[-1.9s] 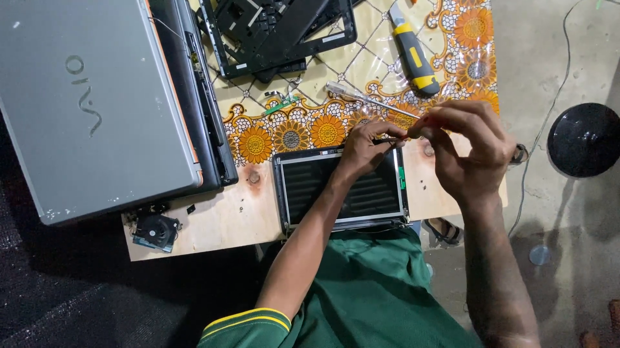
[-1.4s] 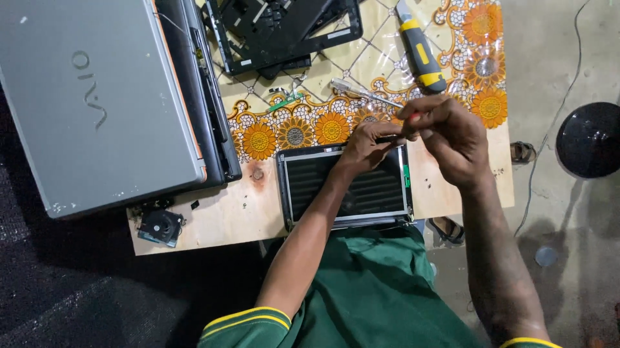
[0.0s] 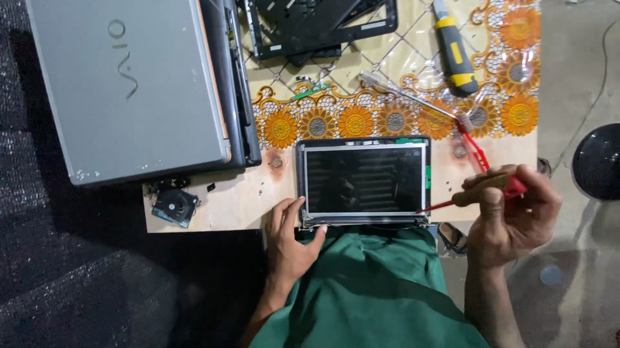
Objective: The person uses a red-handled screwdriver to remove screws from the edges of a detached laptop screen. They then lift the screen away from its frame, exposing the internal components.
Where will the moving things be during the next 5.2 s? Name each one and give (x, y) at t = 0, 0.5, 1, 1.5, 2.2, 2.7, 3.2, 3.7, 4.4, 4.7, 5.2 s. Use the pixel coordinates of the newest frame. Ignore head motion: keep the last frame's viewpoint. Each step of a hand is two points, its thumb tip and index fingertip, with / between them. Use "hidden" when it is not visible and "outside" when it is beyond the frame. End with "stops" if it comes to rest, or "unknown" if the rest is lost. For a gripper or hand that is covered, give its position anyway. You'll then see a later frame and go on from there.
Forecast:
red-handled screwdriver: (475, 195) (369, 214) (446, 213) (432, 223) (439, 224) (440, 221) (448, 234) (445, 233) stops
left hand: (322, 225)/(305, 199) (311, 226)/(299, 206) (310, 226)/(302, 206) (310, 225)/(300, 208) (317, 225)/(305, 206) (309, 236)/(306, 204) (305, 239)/(305, 204) (306, 238)/(305, 205) (314, 227)/(305, 207) stops
right hand: (494, 187)/(522, 171) (387, 223)/(404, 202) (434, 199)/(444, 179) (422, 232)/(415, 214) (428, 233)/(424, 211) (432, 236)/(424, 201) (437, 236)/(425, 200) (428, 234)/(423, 197) (421, 228)/(425, 221) stops

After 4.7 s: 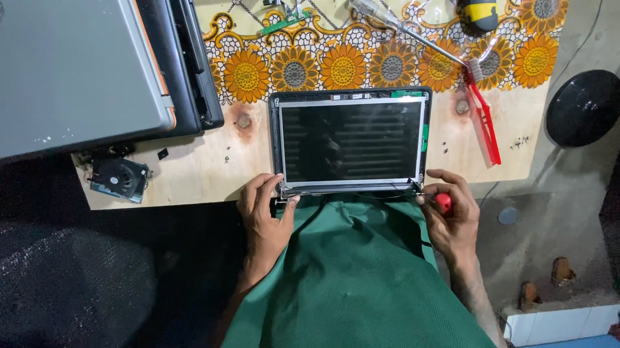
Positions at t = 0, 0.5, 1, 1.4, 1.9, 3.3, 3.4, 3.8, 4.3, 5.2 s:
red-handled screwdriver: (442, 204) (439, 204) (447, 207) (407, 216) (384, 233) (388, 237) (387, 237) (386, 239) (386, 238) (450, 159)
left hand: (296, 198)/(283, 176) (296, 198)/(281, 172) (289, 196)/(276, 182) (288, 196)/(275, 183) (284, 201)/(276, 192) (280, 204)/(278, 198) (281, 204)/(277, 197) (276, 204)/(275, 197) (276, 203)/(277, 199) (277, 145)/(281, 134)
right hand: (418, 199)/(423, 192) (417, 201)/(421, 193) (428, 209)/(427, 184) (383, 216)/(387, 190) (338, 224)/(331, 213) (338, 229)/(334, 215) (338, 228)/(333, 215) (337, 229)/(333, 215) (335, 228)/(332, 214) (474, 173)/(498, 135)

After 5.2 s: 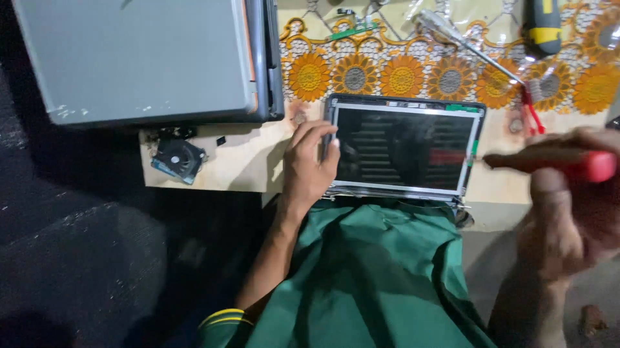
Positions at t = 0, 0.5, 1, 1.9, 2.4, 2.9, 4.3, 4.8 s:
red-handled screwdriver: (518, 161) (569, 121) (578, 106) (580, 92) (588, 84) (584, 98) (541, 87) (541, 95)
left hand: (333, 140)/(337, 130) (474, 113)/(486, 94) (475, 121)/(488, 102) (525, 109)/(547, 88) (545, 105)/(570, 85) (549, 108)/(541, 87) (507, 106)/(516, 101) (471, 114)/(489, 105)
right hand: (545, 176)/(573, 141) (598, 127)/outside (596, 115)/outside (575, 108)/outside (601, 92)/outside (580, 108)/(583, 84) (512, 93)/(529, 88) (502, 103)/(509, 96)

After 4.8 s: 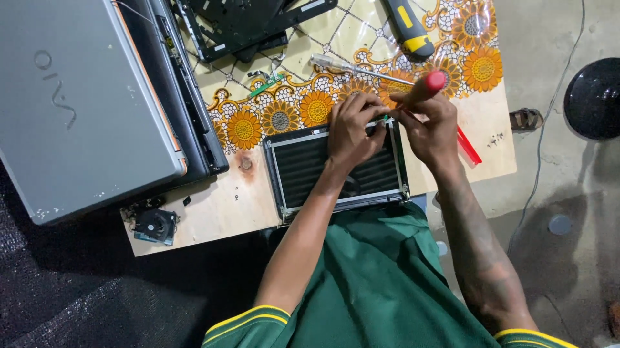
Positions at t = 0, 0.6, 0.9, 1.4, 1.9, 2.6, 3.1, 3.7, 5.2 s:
red-handled screwdriver: (417, 95) (439, 98) (467, 117) (479, 132) (495, 135) (287, 119) (267, 126) (243, 135) (241, 146)
left hand: (380, 123)/(388, 112) (383, 124)/(389, 112) (392, 131)/(400, 121) (416, 149)/(420, 147) (409, 143)/(414, 138) (272, 155)/(257, 138) (263, 151)/(256, 141) (254, 152)/(250, 138) (250, 143)/(252, 144)
right hand: (393, 109)/(393, 102) (406, 110)/(406, 103) (423, 126)/(428, 118) (434, 136)/(440, 129) (445, 136)/(453, 129) (271, 139)/(274, 129) (259, 145)/(259, 138) (253, 143)/(254, 147) (222, 160)/(212, 116)

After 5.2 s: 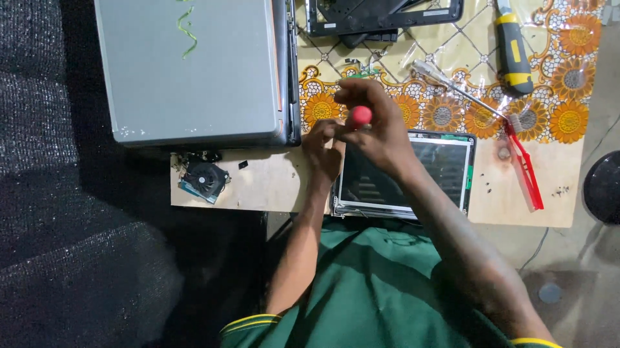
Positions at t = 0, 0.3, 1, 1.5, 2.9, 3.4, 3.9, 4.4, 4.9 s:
red-handled screwdriver: (355, 122) (331, 119) (358, 103) (368, 117) (560, 182) (551, 189) (561, 179) (569, 182) (588, 171)
left hand: (341, 124)/(344, 126) (322, 114)/(330, 114) (347, 132)/(342, 126) (345, 133)/(343, 129) (348, 134)/(348, 127) stops
right hand: (328, 130)/(340, 84) (335, 131)/(339, 121) (349, 125)/(348, 119) (349, 131)/(346, 123) (510, 171)/(531, 166) (490, 179)/(500, 176) (486, 172)/(504, 172) (489, 169)/(510, 170) (506, 151)/(518, 154)

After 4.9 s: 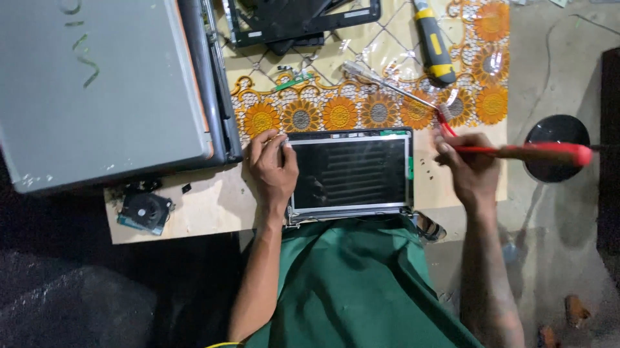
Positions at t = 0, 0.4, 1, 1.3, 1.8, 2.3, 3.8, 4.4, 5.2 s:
red-handled screwdriver: (506, 152) (370, 123) (306, 119) (302, 113) (298, 124) (278, 128) (261, 138) (273, 134) (269, 129)
left hand: (286, 143)/(286, 135) (286, 145)/(284, 137) (284, 147)/(282, 139) (286, 150)/(279, 140) (284, 150)/(279, 139) (280, 146)/(272, 126) (286, 146)/(277, 130) (286, 145)/(280, 132) (287, 145)/(282, 134)
right hand: (437, 141)/(447, 143) (326, 139)/(328, 130) (288, 138)/(289, 131) (287, 137)/(288, 130) (288, 141)/(284, 135) (279, 140)/(279, 140) (266, 145)/(243, 125) (263, 135)/(263, 122) (268, 134)/(263, 100)

